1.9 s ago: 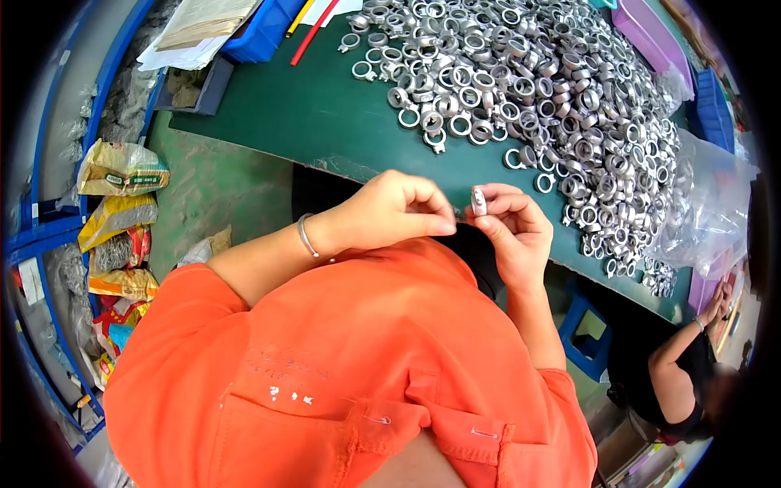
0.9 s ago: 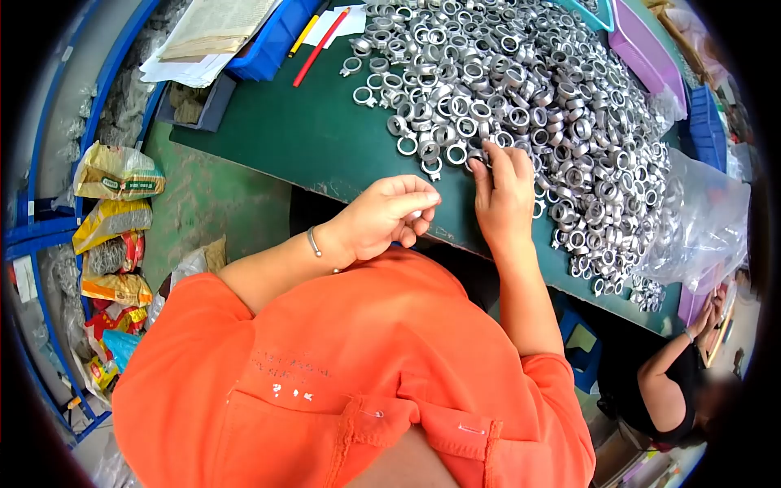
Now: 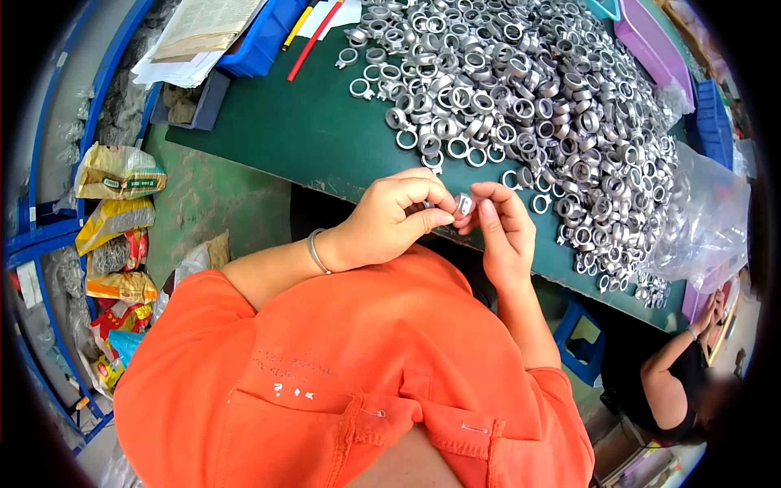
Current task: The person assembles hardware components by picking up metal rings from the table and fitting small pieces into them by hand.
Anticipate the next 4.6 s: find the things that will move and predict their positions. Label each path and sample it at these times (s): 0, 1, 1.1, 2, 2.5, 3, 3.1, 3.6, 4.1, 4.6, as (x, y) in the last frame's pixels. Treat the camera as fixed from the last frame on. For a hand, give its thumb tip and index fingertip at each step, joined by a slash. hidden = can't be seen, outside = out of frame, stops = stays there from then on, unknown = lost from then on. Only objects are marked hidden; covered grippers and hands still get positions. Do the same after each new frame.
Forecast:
silver metal ring: hidden hidden hidden (419, 202) (418, 194) (416, 187) (417, 190) (397, 217) (337, 239) hidden
silver metal ring: (464, 205) (466, 184) (468, 183) (439, 193) (438, 184) (430, 185) (430, 188) (419, 211) (354, 239) hidden
silver metal ring: (477, 156) (477, 156) (477, 156) (478, 136) (473, 162) (462, 181) (463, 186) (416, 171) (358, 231) hidden
silver metal ring: hidden hidden hidden hidden hidden hidden hidden hidden (470, 178) (475, 199)
left hand: (448, 214)/(449, 211) (455, 193)/(458, 190) (458, 199)/(460, 196) (449, 167)/(450, 175) (451, 170)/(453, 172) (454, 197)/(453, 191) (455, 201)/(454, 195) (423, 181)/(446, 169) (361, 208)/(377, 222) (421, 219)/(428, 214)
right hand: (483, 203)/(473, 191) (467, 201)/(472, 198) (471, 199)/(473, 195) (484, 144)/(481, 131) (467, 171)/(478, 160) (477, 197)/(486, 186) (486, 190)/(487, 177) (455, 212)/(445, 207) (469, 193)/(473, 184) (474, 215)/(480, 208)

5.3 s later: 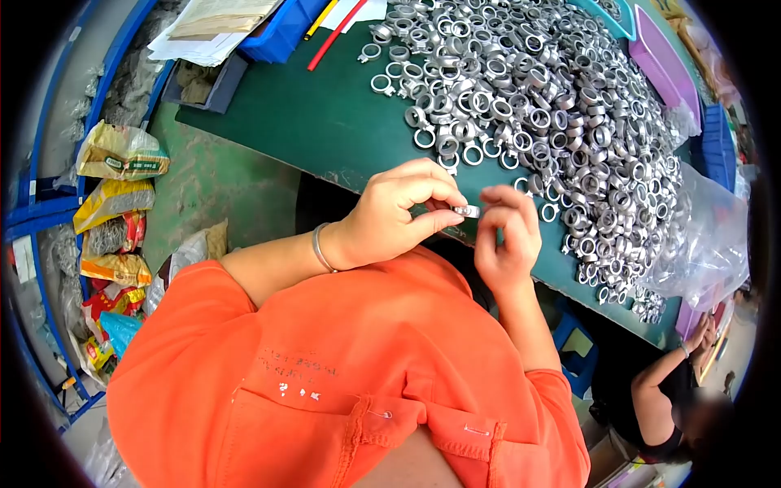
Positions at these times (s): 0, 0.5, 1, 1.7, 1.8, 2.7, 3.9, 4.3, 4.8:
silver metal ring: (466, 211) (435, 183) (428, 195) hidden hidden hidden (415, 187) stops
silver metal ring: hidden (477, 179) (467, 193) (410, 177) hidden hidden (426, 186) stops
silver metal ring: (448, 160) (448, 160) (448, 160) (448, 160) (447, 164) (463, 189) (466, 193) (424, 206) hidden
silver metal ring: hidden hidden hidden hidden hidden (480, 171) (480, 171) (481, 172) (460, 186)
left hand: (455, 216)/(458, 206) (439, 177)/(451, 164) (459, 208)/(457, 193) (414, 176)/(429, 164) (412, 173)/(418, 169) (448, 178)/(453, 188) (453, 203)/(453, 193) (437, 174)/(449, 183) (452, 194)/(456, 193)
right hand: (486, 216)/(484, 215) (475, 191)/(478, 184) (467, 215)/(474, 200) (458, 185)/(461, 169) (444, 181)/(454, 165) (468, 199)/(468, 192) (460, 205)/(473, 180) (476, 180)/(486, 172) (458, 206)/(463, 197)

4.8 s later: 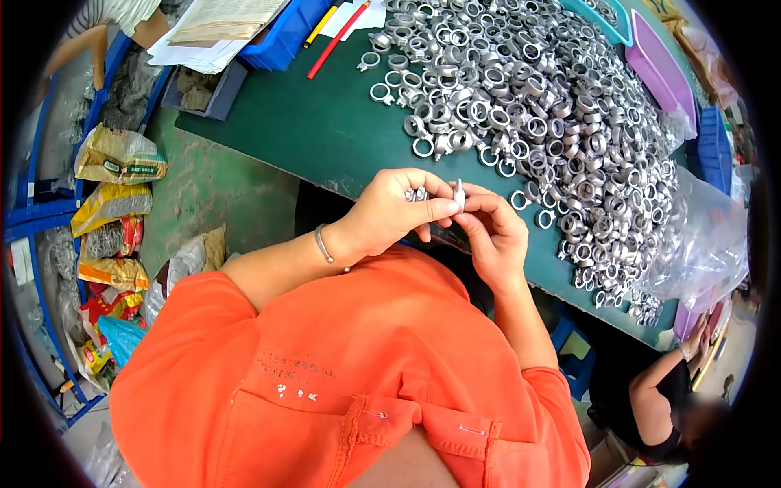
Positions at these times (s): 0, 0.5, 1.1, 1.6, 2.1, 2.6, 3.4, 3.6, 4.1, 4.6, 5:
silver metal ring: (410, 194) (409, 203) (355, 254) hidden hidden hidden hidden hidden hidden hidden hidden
silver metal ring: (420, 194) (420, 200) (367, 255) hidden hidden hidden hidden hidden hidden hidden hidden
silver metal ring: (459, 195) (462, 205) (379, 256) hidden hidden hidden hidden hidden hidden hidden hidden
silver metal ring: hidden (459, 140) (457, 143) (468, 199) (457, 203) (427, 195) (431, 191) (434, 197) (433, 203) (416, 187) (411, 200)
silver metal ring: hidden hidden hidden hidden hidden hidden (463, 183) (463, 183) (463, 183) (468, 185) (450, 198)
left hand: (451, 203)/(454, 202) (450, 215)/(452, 207) (379, 243)/(395, 247) (424, 218)/(427, 214) (446, 223)/(444, 203) (418, 180)/(435, 177) (427, 201)/(441, 180) (429, 203)/(437, 171) (425, 201)/(438, 158) (423, 186)/(430, 172) (446, 206)/(447, 201)
right hand: (457, 215)/(461, 205) (457, 220)/(479, 206) (459, 154)/(469, 154) (465, 217)/(469, 206) (457, 216)/(465, 210) (441, 218)/(441, 213) (457, 199)/(463, 184) (442, 205)/(451, 189) (444, 213)/(453, 205) (481, 197)/(473, 172) (450, 216)/(465, 188)

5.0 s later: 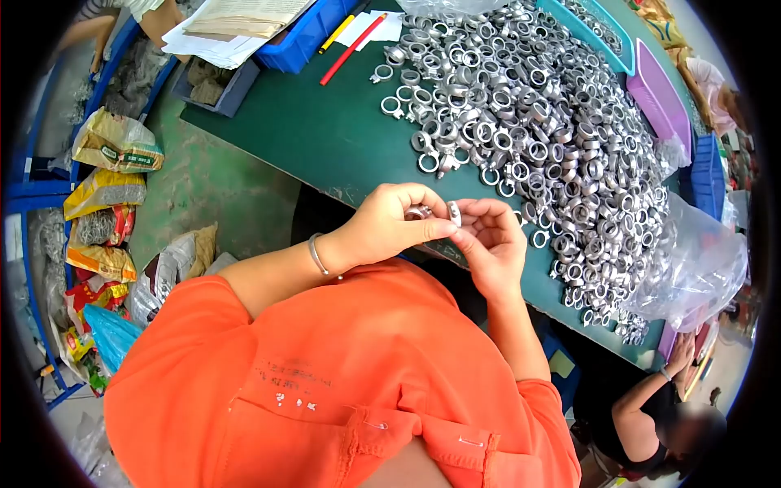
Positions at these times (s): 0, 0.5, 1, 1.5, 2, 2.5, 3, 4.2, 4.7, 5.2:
silver metal ring: (417, 213) (413, 229) (420, 213) hidden hidden hidden hidden hidden hidden hidden
silver metal ring: (454, 213) (453, 228) (450, 229) (424, 206) (420, 208) (415, 198) hidden hidden hidden hidden
silver metal ring: hidden hidden hidden (474, 191) (462, 208) (472, 205) (392, 194) (408, 210) (392, 224) hidden
silver metal ring: hidden hidden hidden hidden hidden (449, 162) (445, 159) (451, 211) (407, 213) (400, 191)
silver metal ring: hidden hidden hidden hidden hidden hidden hidden hidden (448, 151) (442, 188)
left hand: (450, 221)/(451, 217) (441, 237)/(441, 235) (446, 220)/(450, 221) (431, 190)/(432, 185) (451, 218)/(452, 212) (443, 208)/(446, 202) (419, 196)/(427, 193) (436, 221)/(442, 213) (419, 190)/(422, 196) (434, 194)/(435, 197)
right hand: (452, 231)/(469, 205) (464, 217)/(453, 204) (448, 245)/(463, 222) (477, 208)/(484, 203) (475, 216)/(474, 209) (469, 222)/(488, 194) (444, 168)/(455, 168) (441, 226)/(455, 199) (463, 163)/(452, 148) (443, 202)/(443, 197)

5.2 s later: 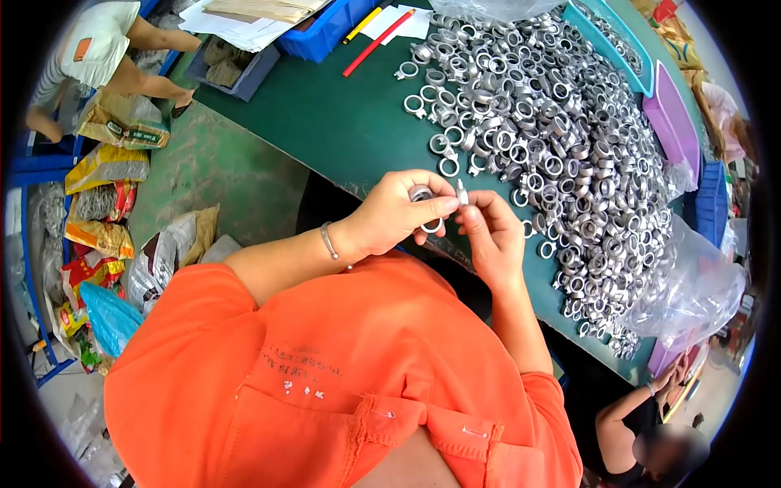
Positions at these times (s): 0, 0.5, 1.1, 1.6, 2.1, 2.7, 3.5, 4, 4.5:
silver metal ring: (461, 194) (462, 204) (462, 204) (407, 225) (420, 214) (424, 224) (373, 250) hidden hidden
silver metal ring: hidden hidden hidden (451, 182) (465, 213) (466, 222) hidden hidden hidden
silver metal ring: hidden hidden hidden hidden hidden hidden hidden (469, 142) (450, 191)
left hand: (454, 200)/(454, 202) (456, 216)/(453, 212) (438, 196)/(452, 195) (428, 195)/(431, 201) (451, 228)/(455, 221) (454, 241)/(459, 231) (403, 224)/(403, 233) (430, 193)/(440, 196) (395, 252)/(400, 243)
right hand: (461, 208)/(461, 203) (463, 218)/(466, 214) (460, 220)/(466, 209) (455, 196)/(458, 189) (463, 221)/(470, 215) (481, 210)/(461, 203) (662, 96)/(661, 86) (483, 151)/(480, 141) (449, 202)/(464, 169)

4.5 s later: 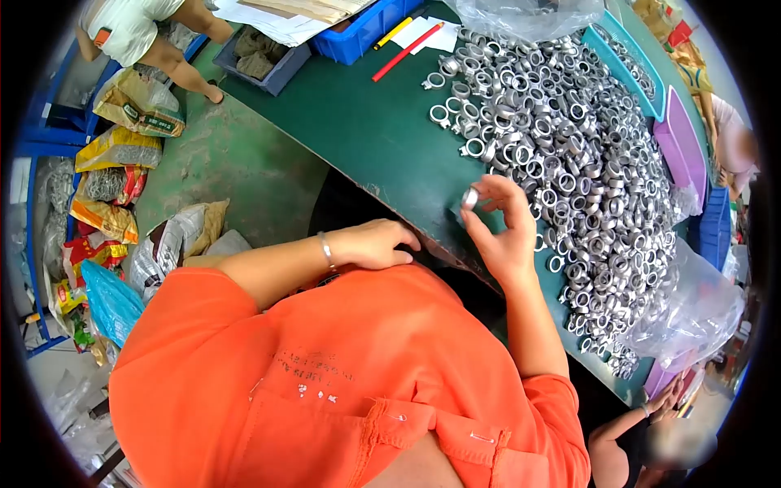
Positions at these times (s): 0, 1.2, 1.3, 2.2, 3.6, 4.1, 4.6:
silver metal ring: (470, 199) (486, 228) (478, 220) (450, 212) (440, 221) (441, 212) (441, 211)
silver metal ring: hidden hidden hidden (484, 215) (459, 221) (454, 216) (450, 211)
silver metal ring: hidden hidden hidden (500, 175) (500, 175) (484, 213) (484, 213)
left hand: (409, 257)/(414, 249) (468, 227)/(478, 213) (465, 200)/(478, 199) (473, 224)/(479, 223) (458, 191)/(474, 203) (469, 217)/(467, 220) (471, 220)/(472, 222)
right hand: (468, 210)/(485, 179) (490, 236)/(499, 215) (475, 237)/(477, 226) (485, 227)/(493, 211) (489, 213)/(495, 199) (478, 224)/(494, 216) (484, 232)/(488, 233)

